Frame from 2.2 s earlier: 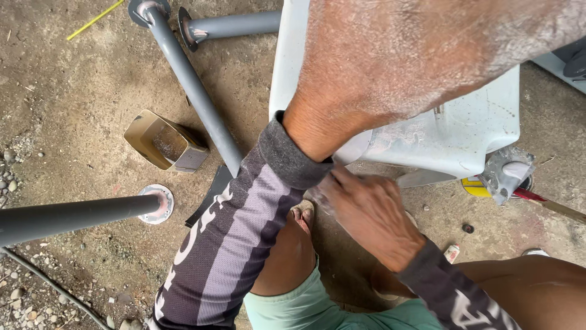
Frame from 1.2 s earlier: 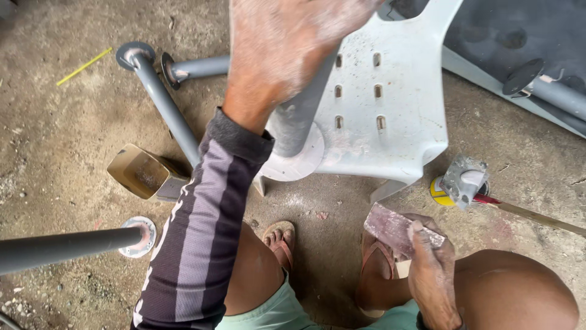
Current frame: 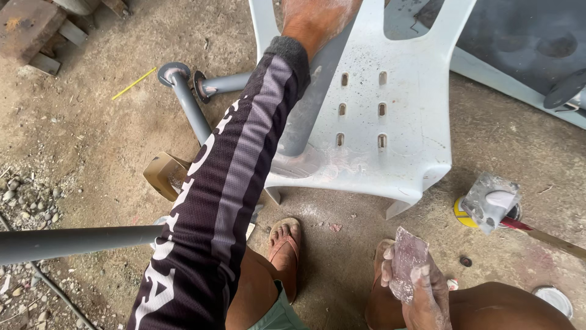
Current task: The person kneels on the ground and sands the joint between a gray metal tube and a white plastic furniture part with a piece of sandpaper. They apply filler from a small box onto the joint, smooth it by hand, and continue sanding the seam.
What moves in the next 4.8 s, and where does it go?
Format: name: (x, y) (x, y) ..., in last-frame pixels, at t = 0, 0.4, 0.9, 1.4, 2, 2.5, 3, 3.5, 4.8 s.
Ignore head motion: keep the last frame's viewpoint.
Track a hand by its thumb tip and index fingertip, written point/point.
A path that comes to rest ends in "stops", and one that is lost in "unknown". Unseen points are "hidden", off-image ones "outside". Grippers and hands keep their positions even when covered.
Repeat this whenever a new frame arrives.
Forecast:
gray metal tube with round flange: (331, 30) (332, 41) (333, 54) (344, 50) (335, 43) (335, 52) (327, 66) (339, 63) (343, 62)
folded piece of sandpaper: (408, 262) (413, 264) (354, 163) (369, 173) (343, 148) (334, 144) (327, 169) (314, 168) (313, 166)
right hand: (422, 266)/(396, 243) (428, 264)/(399, 244) (368, 175)/(357, 156) (384, 165)/(376, 159) (352, 154)/(358, 143) (342, 163)/(342, 142) (345, 183)/(341, 165) (318, 174)/(313, 162) (324, 169)/(319, 158)

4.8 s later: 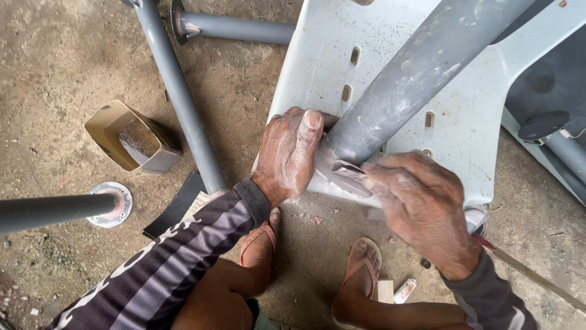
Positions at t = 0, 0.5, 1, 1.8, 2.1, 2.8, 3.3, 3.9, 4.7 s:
gray metal tube with round flange: (430, 57) (428, 60) (430, 60) (442, 50) (439, 53) (435, 53) (426, 64) stops
folded piece of sandpaper: (353, 174) (326, 170) (322, 163) (329, 146) (347, 171) (330, 160) (352, 178) (327, 165) (323, 167)
left hand: (315, 113)/(332, 122) (308, 115)/(327, 126) (307, 116)/(328, 123) (322, 119)/(330, 109) (320, 113)/(334, 123) (317, 115)/(331, 125) (310, 116)/(327, 126) (308, 107)/(327, 125) (305, 102)/(325, 125)
right hand: (365, 180)/(365, 167) (359, 186)/(356, 173) (356, 187)/(356, 174) (347, 166)/(348, 166) (370, 185)/(364, 165) (360, 176)/(357, 159) (370, 188)/(366, 171) (361, 177)/(356, 164) (358, 186)/(352, 173)

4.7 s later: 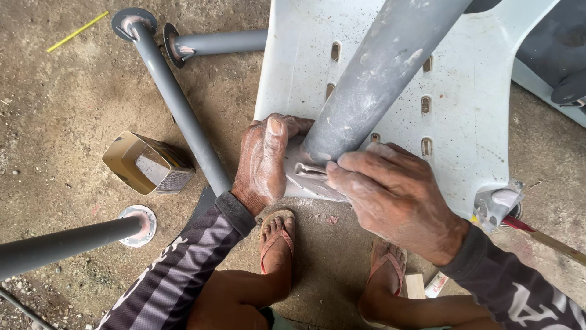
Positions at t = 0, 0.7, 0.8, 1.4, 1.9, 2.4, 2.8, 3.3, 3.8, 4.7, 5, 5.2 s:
gray metal tube with round flange: (394, 53) (393, 52) (392, 53) (406, 45) (391, 55) (384, 65) (386, 63) (387, 59) (391, 60) (395, 59) (404, 52) (407, 53)
folded piece of sandpaper: (314, 172) (380, 172) (379, 177) (308, 164) (377, 176) (338, 182) (338, 181) (332, 182) (306, 182) (313, 181) (358, 172) (343, 178)
left hand: (275, 115)/(311, 129) (283, 124)/(308, 128) (283, 125)/(308, 129) (279, 124)/(314, 130) (271, 123)/(308, 129) (278, 124)/(305, 131) (282, 121)/(305, 132) (284, 116)/(305, 130) (282, 112)/(308, 128) (287, 110)/(310, 125) (300, 111)/(317, 119) (330, 115)/(326, 108)
right hand: (354, 187)/(343, 176) (401, 189)/(397, 174) (399, 192)/(398, 177) (337, 188)/(331, 172) (402, 190)/(401, 155) (357, 196)/(346, 179) (350, 195)/(337, 179) (352, 193)/(338, 177) (347, 194)/(337, 180) (345, 194)/(333, 174) (385, 192)/(375, 167) (369, 201)/(358, 173)

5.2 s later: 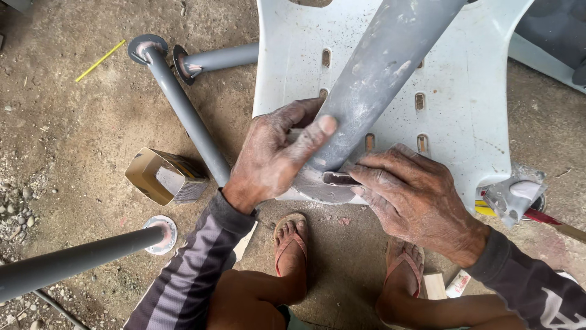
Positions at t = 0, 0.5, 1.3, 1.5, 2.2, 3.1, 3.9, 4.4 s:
gray metal tube with round flange: (386, 55) (394, 53) outside (349, 0) (367, 40) (375, 41) (381, 35) (383, 36)
folded piece of sandpaper: (342, 180) (325, 177) (324, 167) (325, 166) (338, 185) (335, 185) stops
left hand: (315, 121)/(318, 113) (333, 125)/(321, 124) (329, 139)/(304, 102) (372, 79)/(317, 13) (397, 79)/(365, 3) (401, 89)/(363, 1) (405, 83)/outside (402, 88)/(368, 4)
right hand: (369, 200)/(355, 174) (347, 190)/(330, 171) (356, 175)/(333, 161) (361, 177)/(339, 160) (354, 186)/(339, 173) (361, 195)/(339, 176) (370, 202)/(339, 183) (369, 199)/(339, 181)

